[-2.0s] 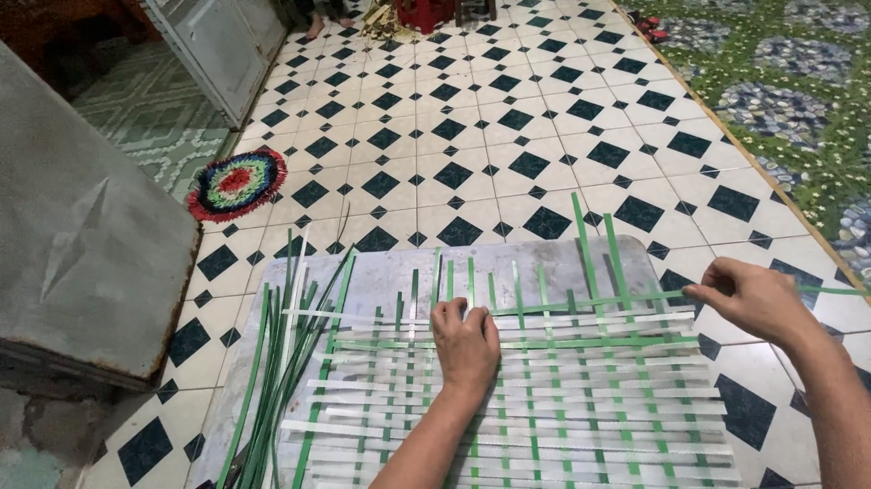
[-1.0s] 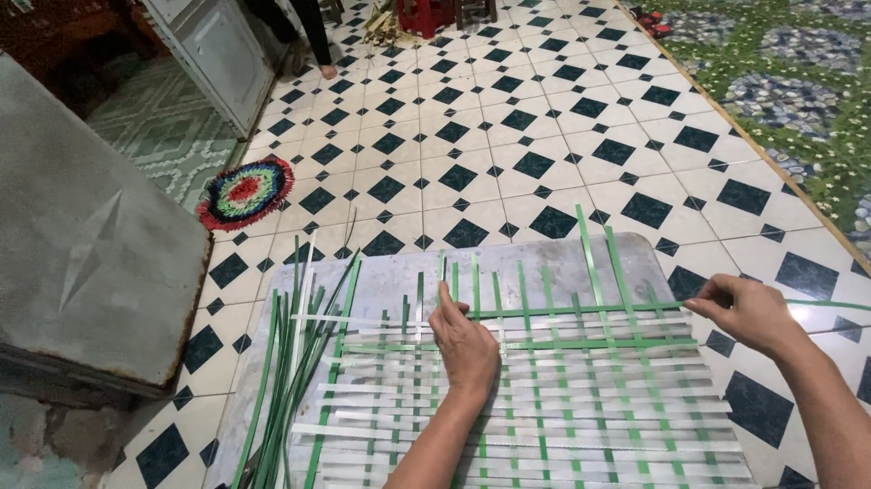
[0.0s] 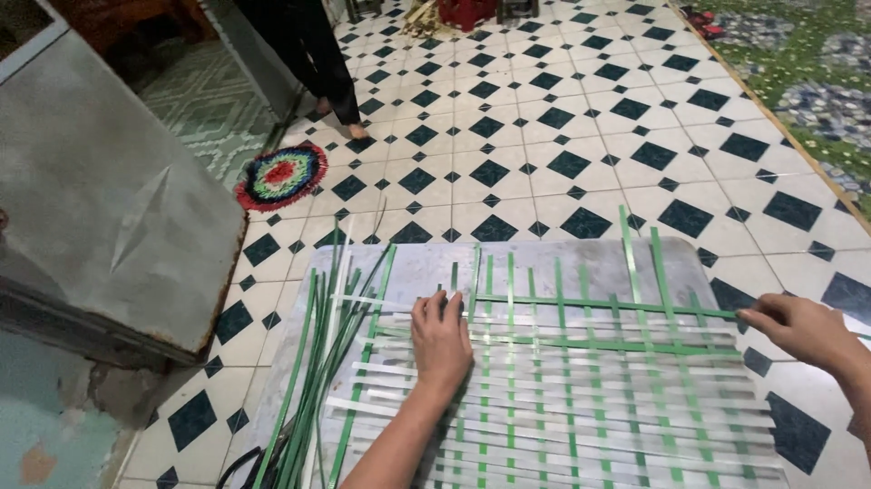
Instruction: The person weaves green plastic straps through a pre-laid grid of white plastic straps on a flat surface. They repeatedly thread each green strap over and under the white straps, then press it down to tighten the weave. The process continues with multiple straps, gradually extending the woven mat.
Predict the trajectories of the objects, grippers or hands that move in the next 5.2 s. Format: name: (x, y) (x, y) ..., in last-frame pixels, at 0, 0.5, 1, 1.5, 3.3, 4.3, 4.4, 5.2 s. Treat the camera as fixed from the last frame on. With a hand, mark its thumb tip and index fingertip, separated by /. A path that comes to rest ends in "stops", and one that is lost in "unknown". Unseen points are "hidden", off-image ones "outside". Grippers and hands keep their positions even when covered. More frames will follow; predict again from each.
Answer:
green plastic strap: (674, 310) (651, 305) (645, 309) (640, 311) (586, 305) (578, 307) (580, 307) (530, 306)
left hand: (463, 321)/(458, 295) (462, 312)/(459, 295) (462, 305)/(456, 301) (427, 311)/(435, 287) (413, 306)/(416, 303) (409, 305)/(416, 302) (398, 312)/(415, 297) (415, 302)/(403, 302)
right hand: (737, 310)/(755, 328) (709, 306)/(740, 318) (707, 309)/(740, 322) (733, 317)/(756, 327) unknown

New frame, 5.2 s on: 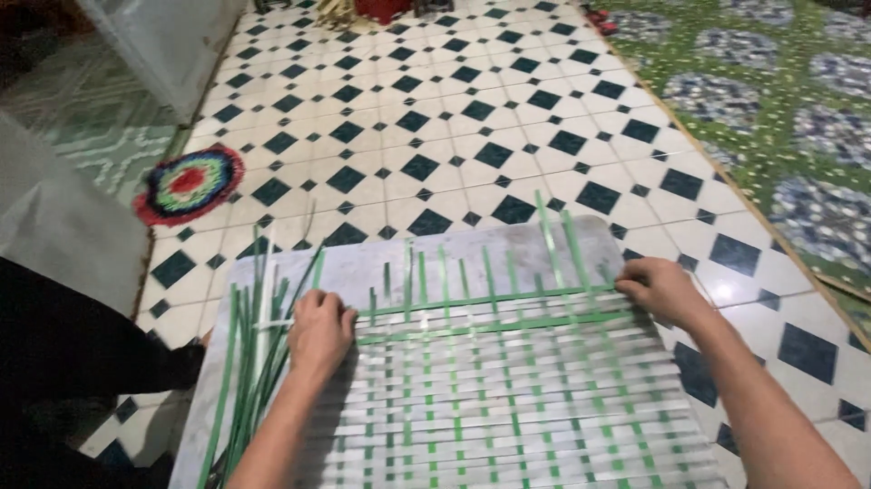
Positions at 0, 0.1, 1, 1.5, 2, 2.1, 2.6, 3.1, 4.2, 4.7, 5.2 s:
green plastic strap: (470, 302) (473, 301) (478, 301) (480, 296) (481, 295) (480, 297) (483, 300) (472, 306) (470, 324) stops
left hand: (352, 313)/(339, 314) (352, 315)/(341, 315) (446, 311)/(448, 299) (479, 312)/(469, 298) (477, 317)/(469, 301) (477, 318)/(468, 303) (485, 322)/(467, 310) (475, 316)/(461, 296) (409, 348)/(380, 316) (406, 354)/(369, 326) (430, 351)/(405, 309)
right hand: (617, 285)/(621, 289) (615, 287)/(620, 286) (523, 304)/(522, 289) (493, 314)/(502, 295) (493, 315)/(504, 295) (494, 316)/(504, 298) (496, 317)/(508, 309) (495, 321)/(503, 305) (484, 329)/(508, 297) (482, 337)/(506, 305) (485, 337)/(505, 301)

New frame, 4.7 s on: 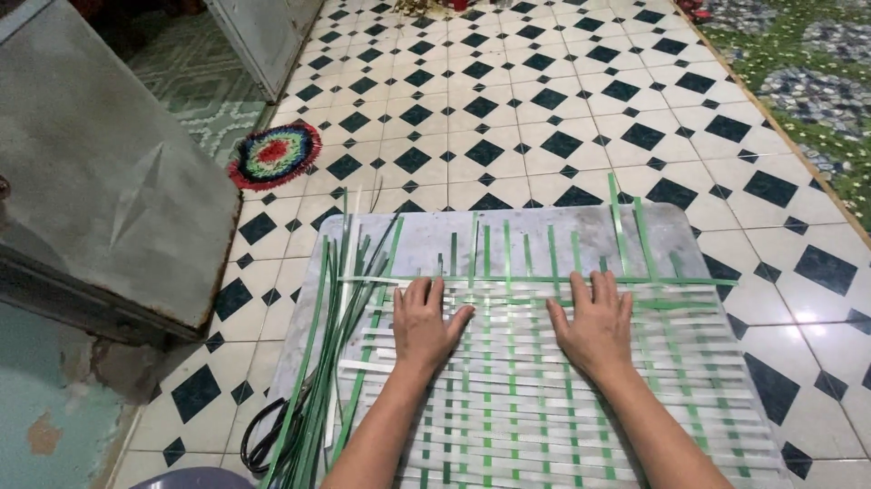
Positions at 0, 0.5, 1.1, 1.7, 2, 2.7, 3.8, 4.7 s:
woven green and white strap mat: (544, 378) (544, 378) (544, 378) (544, 378) (544, 378) (544, 378) (557, 381) (584, 397)
green plastic strap: (370, 340) (370, 340) (370, 340) hidden hidden (343, 356) (338, 305) (317, 371)
left hand: (474, 309)/(441, 281) (497, 309)/(476, 269) (522, 321)/(505, 279) (519, 314)/(502, 275) (373, 310)/(338, 281) (386, 320)/(369, 335) (336, 293)/(335, 293) (311, 362)/(320, 369)
right hand: (548, 302)/(573, 277) (552, 300)/(574, 271) (549, 301)/(572, 274) (559, 303)/(580, 277) (574, 389)/(625, 348) (560, 401)/(601, 364) (595, 398)/(629, 355) (598, 416)/(652, 381)

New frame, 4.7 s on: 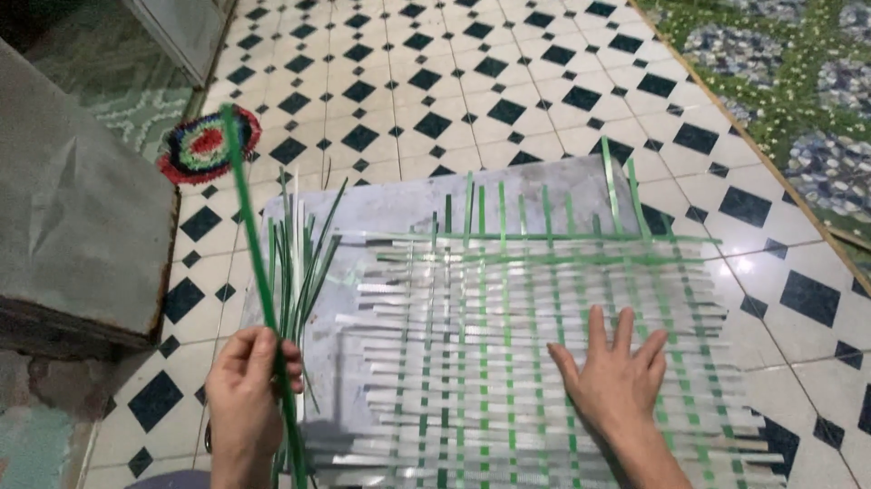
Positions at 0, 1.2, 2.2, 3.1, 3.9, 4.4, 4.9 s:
woven green and white strap mat: (544, 340) (594, 319) (484, 298) stops
green plastic strap: (275, 340) (334, 363) (504, 307) (756, 239) (783, 224) (775, 186) (775, 175)
left hand: (267, 332)/(277, 337) (329, 364)/(339, 371) (504, 305)/(506, 310) (598, 222)/(593, 195) stops
right hand: (554, 347)/(599, 309) (554, 290)/(589, 253) (533, 289)/(516, 275) (680, 200)/(668, 193) (678, 203)/(664, 199) (668, 190)/(655, 190) (669, 192)/(657, 190)

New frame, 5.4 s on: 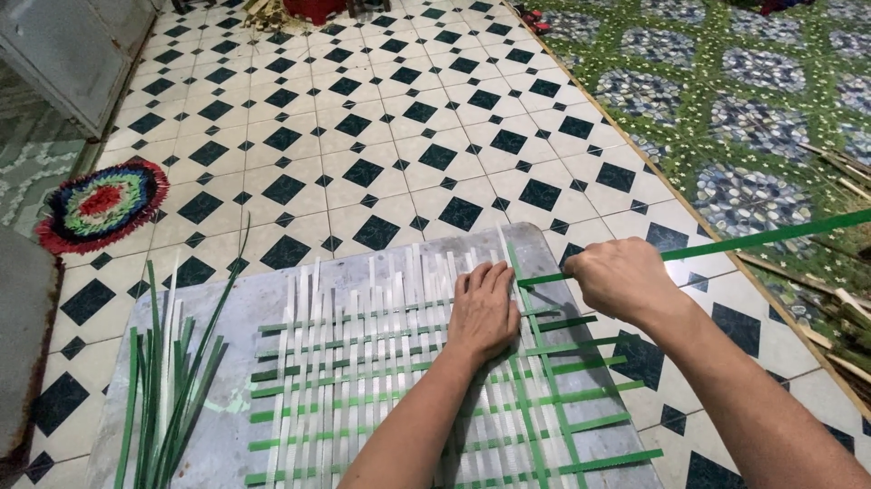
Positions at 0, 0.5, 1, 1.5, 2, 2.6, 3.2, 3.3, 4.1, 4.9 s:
green plastic strap: (694, 251) (711, 284) (701, 289) (710, 335) (709, 381) (706, 353) (699, 335) (702, 329) (702, 323) (696, 291)
left hand: (513, 303)/(511, 270) (527, 310)/(510, 270) stops
right hand: (579, 270)/(581, 281) (598, 278)/(593, 281) (587, 298)/(576, 296) (604, 302)/(596, 293) (594, 326)/(588, 320) (589, 312)/(580, 305) (585, 304)/(576, 303) (582, 302)/(575, 304) (584, 299)/(576, 300) (580, 286)/(576, 286)

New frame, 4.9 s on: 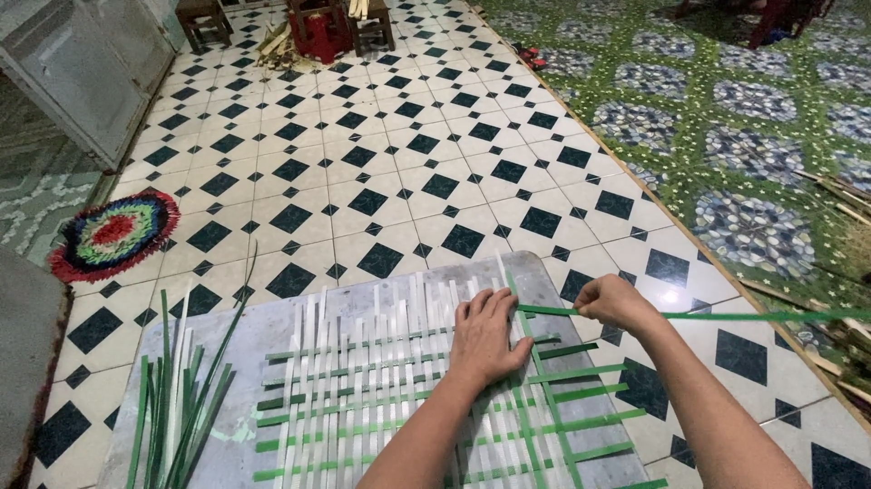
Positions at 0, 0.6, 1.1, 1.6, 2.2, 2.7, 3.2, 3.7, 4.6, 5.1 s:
green plastic strap: (694, 316) (694, 286) (706, 290) (714, 294) (710, 303) (706, 328) (703, 333) (704, 341) (700, 324) (697, 333)
left hand: (531, 341)/(515, 297) (527, 339)/(514, 290) (515, 273)/(491, 273) (514, 258)/(484, 251) (525, 252)/(518, 257) (511, 293)/(514, 277) (505, 299)/(523, 285) (511, 296)/(519, 285) (493, 279)/(494, 279) (507, 288)/(489, 281)

